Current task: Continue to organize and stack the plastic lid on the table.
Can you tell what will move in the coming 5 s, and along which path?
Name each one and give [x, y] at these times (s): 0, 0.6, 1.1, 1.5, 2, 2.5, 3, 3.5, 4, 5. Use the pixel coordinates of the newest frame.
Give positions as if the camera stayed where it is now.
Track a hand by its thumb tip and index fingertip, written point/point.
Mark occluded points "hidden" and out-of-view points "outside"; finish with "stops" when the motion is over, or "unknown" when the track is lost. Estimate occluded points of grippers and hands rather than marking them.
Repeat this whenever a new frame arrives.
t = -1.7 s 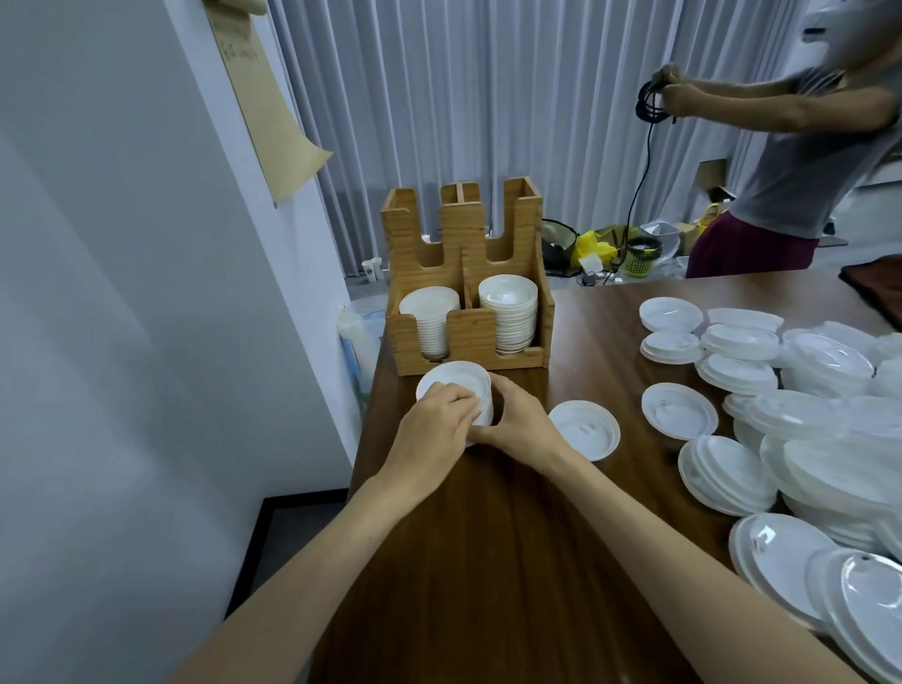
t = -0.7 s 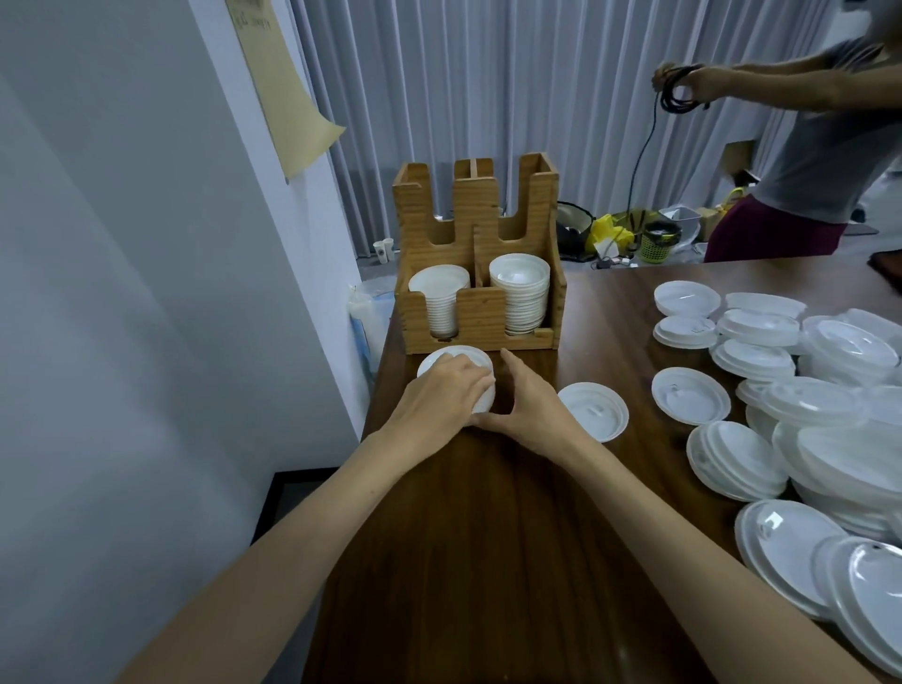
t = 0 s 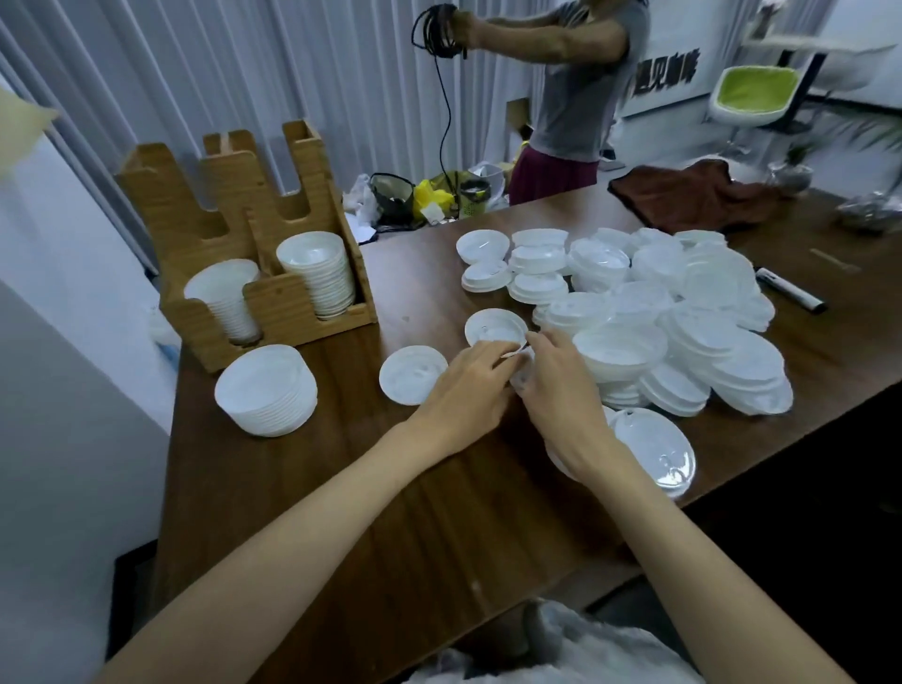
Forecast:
small white plastic lid: [521, 365] [499, 357] [497, 339] [455, 333] [353, 355] [383, 382] [396, 378] [409, 384] stops
small white plastic lid: hidden [492, 375] [492, 375] [492, 375] [492, 375] [492, 375] [492, 375] [492, 375] [492, 375] [414, 369]
left hand: [500, 387]/[520, 356] [478, 383]/[483, 378] [447, 380]/[461, 345] [437, 327]/[423, 294] [335, 347]/[329, 331] [360, 376]/[362, 342] [369, 367]/[360, 336] [437, 407]/[400, 343] [445, 402]/[405, 341] [398, 331]/[407, 297]
right hand: [527, 368]/[522, 347] [503, 371]/[496, 327] [477, 359]/[497, 307] [475, 309]/[448, 324] [441, 349]/[430, 343] [440, 371]/[429, 367] [450, 364]/[435, 370] [440, 363]/[421, 361] [519, 366]/[504, 334] [429, 343]/[421, 334]

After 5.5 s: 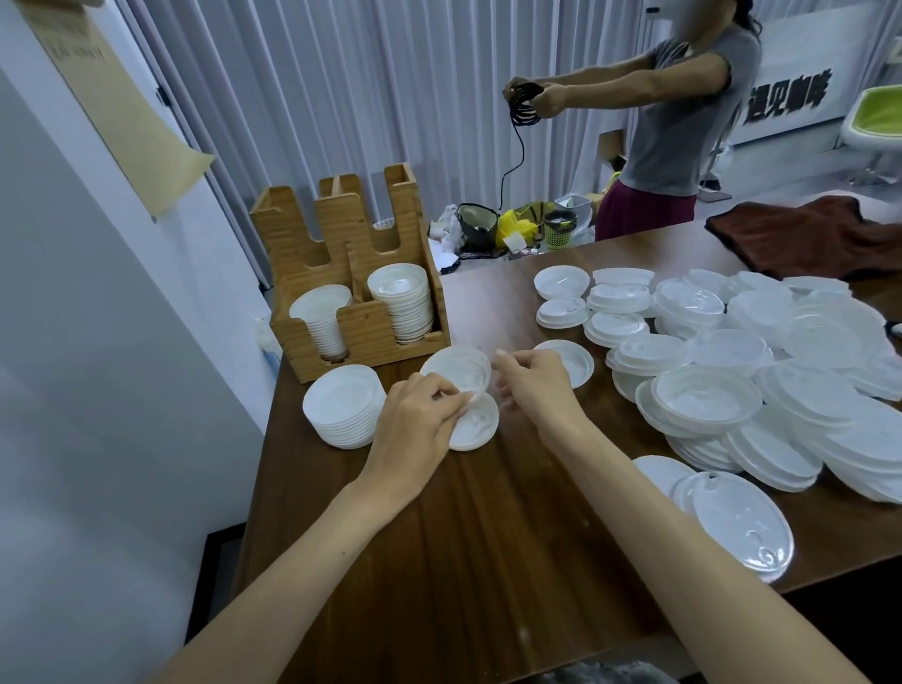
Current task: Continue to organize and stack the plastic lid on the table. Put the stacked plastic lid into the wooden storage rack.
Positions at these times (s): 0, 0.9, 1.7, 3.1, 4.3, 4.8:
short stack of white plastic lids: [472, 423] [472, 423] [472, 423] [472, 423] [464, 375] [416, 320]
small white plastic lid: [457, 372] [466, 414] [462, 416] hidden hidden hidden
small white plastic lid: [568, 362] [568, 362] [500, 328] [460, 407] hidden hidden
left hand: [459, 408]/[469, 391] [491, 448]/[488, 426] [453, 357]/[463, 359] [454, 442]/[470, 418] [459, 401]/[454, 366] [425, 326]/[419, 309]
right hand: [498, 352]/[494, 380] [498, 395]/[492, 410] [495, 379]/[477, 352] [496, 410]/[500, 387] [484, 375]/[487, 360] [429, 327]/[437, 314]

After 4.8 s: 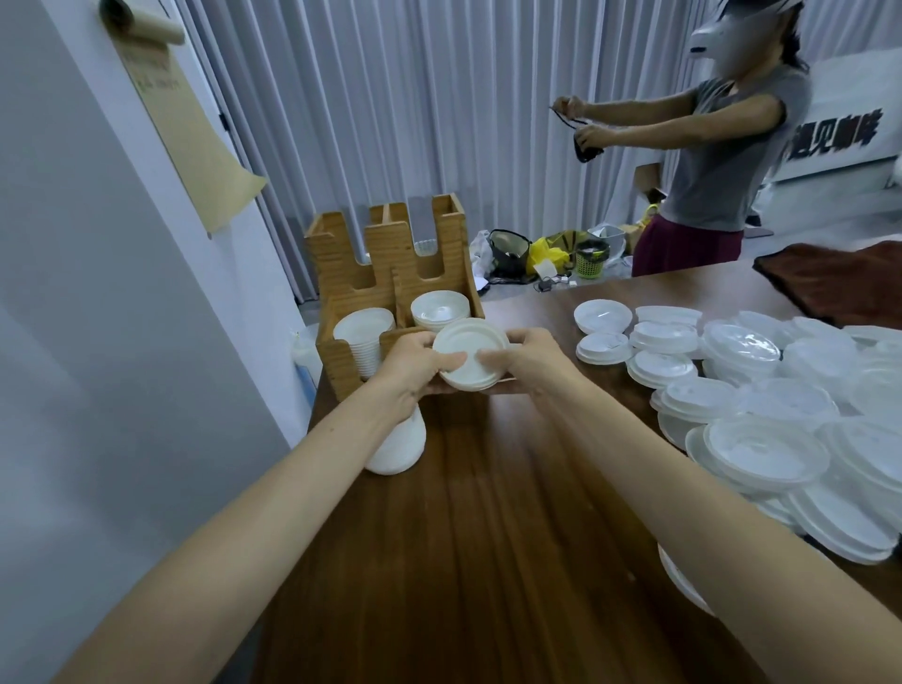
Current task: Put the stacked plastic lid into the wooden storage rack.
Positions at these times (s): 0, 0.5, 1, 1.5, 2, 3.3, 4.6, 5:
short stack of white plastic lids: [469, 354] [456, 279] [445, 296] [438, 303] stops
left hand: [470, 357]/[463, 339] [447, 310]/[450, 290] [426, 318]/[430, 311] [429, 311]/[433, 313] [449, 299]/[444, 304] [689, 467]/[692, 463] [510, 485]/[506, 411] [516, 484]/[494, 418]
right hand: [474, 358]/[481, 345] [459, 289]/[466, 283] [487, 302]/[476, 320] [472, 325]/[460, 333] [474, 325]/[463, 335] [778, 481]/[780, 442] [566, 420]/[562, 431] [577, 421]/[568, 416]

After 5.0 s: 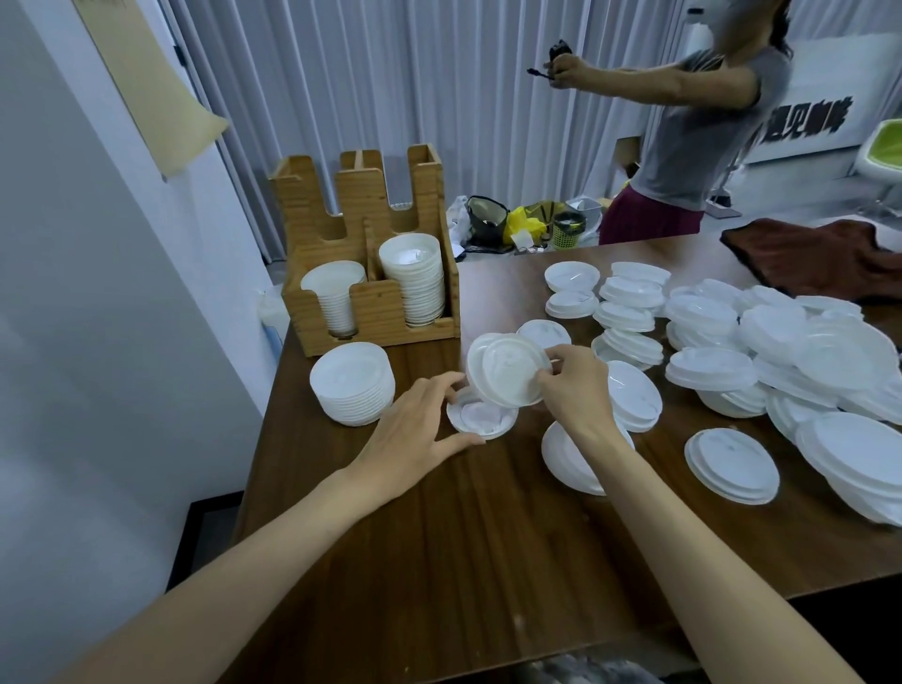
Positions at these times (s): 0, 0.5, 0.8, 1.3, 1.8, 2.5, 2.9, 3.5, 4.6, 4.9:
small translucent plastic lid: [481, 413] [433, 415] [452, 431] [421, 428] stops
small white plastic lid: [514, 371] [511, 380] [521, 375] [536, 368] [500, 408] [476, 414] stops
large white plastic lid: [486, 364] [488, 408] [488, 408] [512, 398] [427, 350] [300, 303] [334, 354] [344, 365] stops
left hand: [482, 434]/[463, 371] [469, 435]/[434, 432] [489, 447]/[463, 414] [479, 423]/[482, 426] [390, 403]/[398, 381] [306, 347]/[307, 339] [335, 397]/[343, 381] [347, 408]/[354, 385] [374, 391]/[374, 349] [449, 459]/[441, 436]
right hand: [544, 376]/[536, 371] [543, 375]/[533, 372] [551, 376]/[536, 365] [568, 372]/[566, 340] [520, 367]/[520, 388] [385, 310]/[376, 327] [396, 357]/[397, 348] [384, 345]/[383, 345] [406, 340]/[402, 361] [488, 370]/[474, 352]

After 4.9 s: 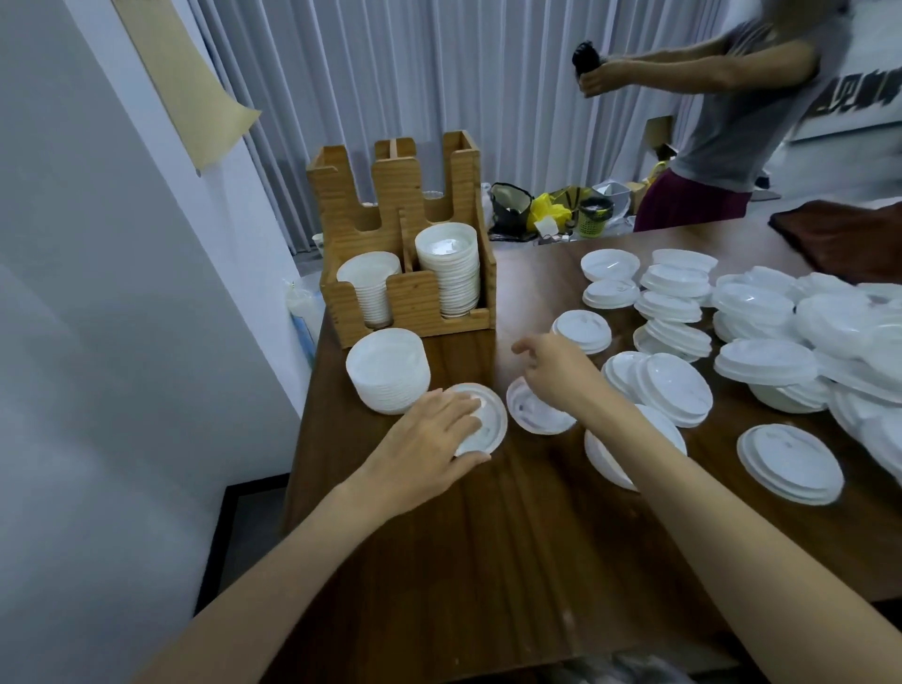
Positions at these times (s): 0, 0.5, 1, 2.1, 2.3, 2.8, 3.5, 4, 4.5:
small translucent plastic lid: [476, 419] [468, 431] [457, 410] [511, 421] stops
small white plastic lid: [540, 406] [540, 406] [548, 429] hidden hidden hidden hidden hidden hidden
large white plastic lid: [641, 441] [641, 441] [641, 441] [641, 441] [641, 441] [641, 441] [588, 380] [374, 323] [382, 345]
left hand: [491, 452]/[481, 428] [493, 467]/[473, 421] [462, 446]/[474, 424] [533, 457]/[537, 433] [520, 453]/[509, 405] [529, 438]/[522, 407] [569, 381]/[575, 399] [371, 350]/[376, 329] [390, 376]/[403, 355]
right hand: [528, 362]/[512, 344] [541, 395]/[536, 370] [539, 404]/[554, 407] [541, 390]/[542, 396] [536, 389]/[530, 389] [577, 466]/[578, 370] [543, 419]/[580, 307] [430, 353]/[435, 313] [366, 392]/[406, 291]

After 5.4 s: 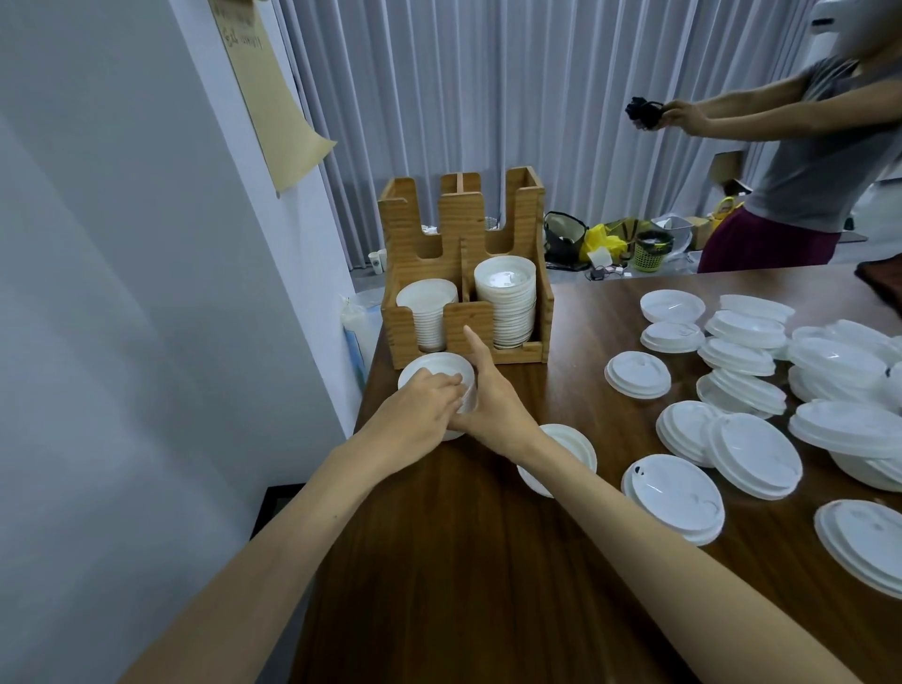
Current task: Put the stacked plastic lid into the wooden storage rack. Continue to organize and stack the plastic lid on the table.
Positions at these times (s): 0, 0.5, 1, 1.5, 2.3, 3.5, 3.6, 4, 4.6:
tall stack of white plastic lids: [437, 389] [437, 389] [437, 389] [437, 389] [437, 389] [442, 393] [439, 386] [426, 318] [410, 242]
large white plastic lid: [672, 498] [674, 502] [614, 403] [438, 342] [439, 367] hidden hidden hidden hidden
left hand: [460, 394]/[471, 374] [596, 430]/[607, 408] [579, 388]/[569, 361] [439, 363]/[443, 340] [465, 384]/[471, 367] [414, 378]/[409, 359] [411, 370]/[407, 345] [407, 287]/[373, 246] [418, 272]/[403, 213]
right hand: [424, 417]/[465, 325] [633, 526]/[617, 417] [569, 426]/[595, 332] [467, 402]/[487, 324] [431, 407]/[471, 318] [458, 366]/[466, 378] [447, 364]/[460, 372] [433, 307]/[455, 309] [452, 252]/[434, 274]

